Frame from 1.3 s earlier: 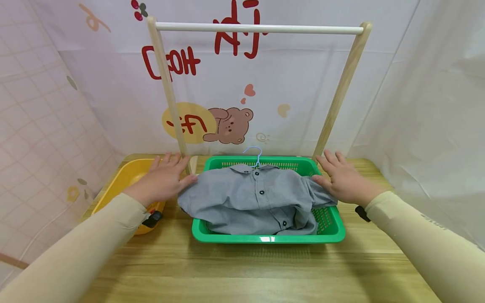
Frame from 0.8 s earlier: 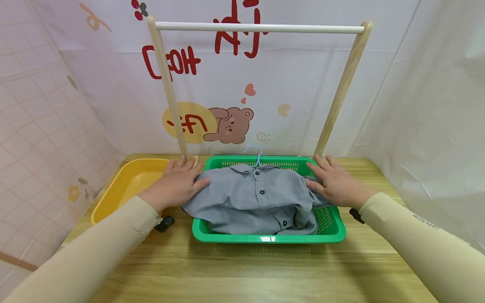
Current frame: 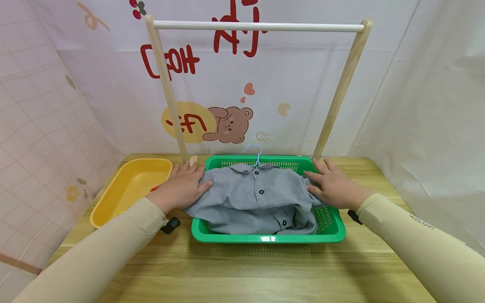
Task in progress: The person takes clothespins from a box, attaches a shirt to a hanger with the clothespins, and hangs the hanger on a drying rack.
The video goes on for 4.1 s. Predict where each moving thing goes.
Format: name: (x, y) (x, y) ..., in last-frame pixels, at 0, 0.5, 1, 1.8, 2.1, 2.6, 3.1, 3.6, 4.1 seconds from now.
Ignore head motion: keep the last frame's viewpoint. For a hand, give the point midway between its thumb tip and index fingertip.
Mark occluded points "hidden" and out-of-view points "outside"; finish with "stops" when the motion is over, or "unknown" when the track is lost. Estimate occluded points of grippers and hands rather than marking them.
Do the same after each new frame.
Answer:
gray button-up shirt: (255, 198) (255, 197) (256, 197) (255, 194) (254, 192) (254, 190) stops
light blue hanger: (258, 159) (258, 158) (259, 157) (261, 145) (262, 141) (265, 137) (266, 137) (269, 138) (270, 135)
right hand: (307, 182) (307, 185) (311, 186) (320, 182) (319, 179) (315, 169) (318, 160) (322, 157) (322, 154)

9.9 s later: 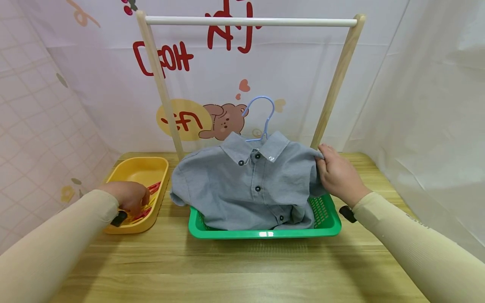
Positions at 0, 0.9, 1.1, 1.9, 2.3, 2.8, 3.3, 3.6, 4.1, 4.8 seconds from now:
light blue hanger: hidden hidden (265, 132) (265, 132) (264, 132) (263, 131) (260, 131) (258, 132) (256, 126) (253, 117)
yellow clothespin: hidden (143, 208) (141, 205) (141, 179) (150, 163) (151, 153) (177, 153) (195, 155) (245, 154) (282, 142)
left hand: (136, 213) (134, 215) (134, 210) (142, 183) (153, 162) (156, 151) (179, 153) (195, 160) (245, 158) (276, 148)

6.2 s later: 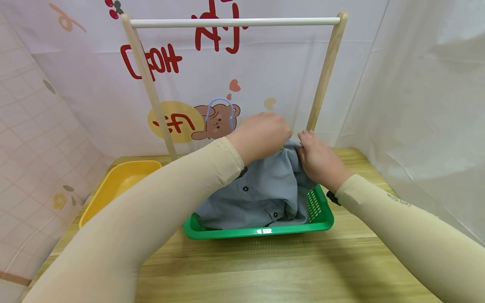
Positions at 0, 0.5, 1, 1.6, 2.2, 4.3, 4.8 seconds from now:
light blue hanger: (231, 126) (229, 129) (231, 127) (230, 124) (239, 108) (240, 125) (240, 124)
left hand: (278, 140) (280, 139) (280, 135) (279, 136) (272, 144) (113, 224) (121, 221)

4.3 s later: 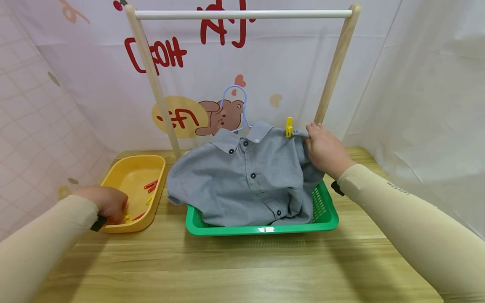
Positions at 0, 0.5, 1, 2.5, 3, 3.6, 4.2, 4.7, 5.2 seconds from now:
yellow clothespin: (125, 219) hidden hidden hidden hidden hidden (142, 138) (153, 144) (173, 146)
left hand: (116, 219) (124, 217) (124, 210) (126, 171) (129, 164) (137, 151) (146, 149) (157, 143) (170, 142)

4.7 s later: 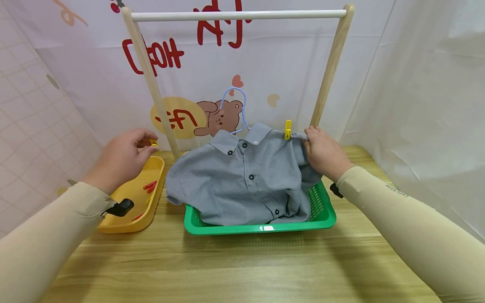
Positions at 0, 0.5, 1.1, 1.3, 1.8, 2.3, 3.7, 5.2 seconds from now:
light blue hanger: (245, 122) (244, 122) (243, 122) (244, 123) (244, 122) (244, 122) (245, 123) (255, 122)
yellow clothespin: (152, 146) (171, 147) (185, 146) (187, 146) (190, 147) (192, 147) (194, 149) (202, 145)
left hand: (156, 145) (169, 144) (181, 141) (184, 141) (187, 139) (188, 140) (193, 144) (186, 146)

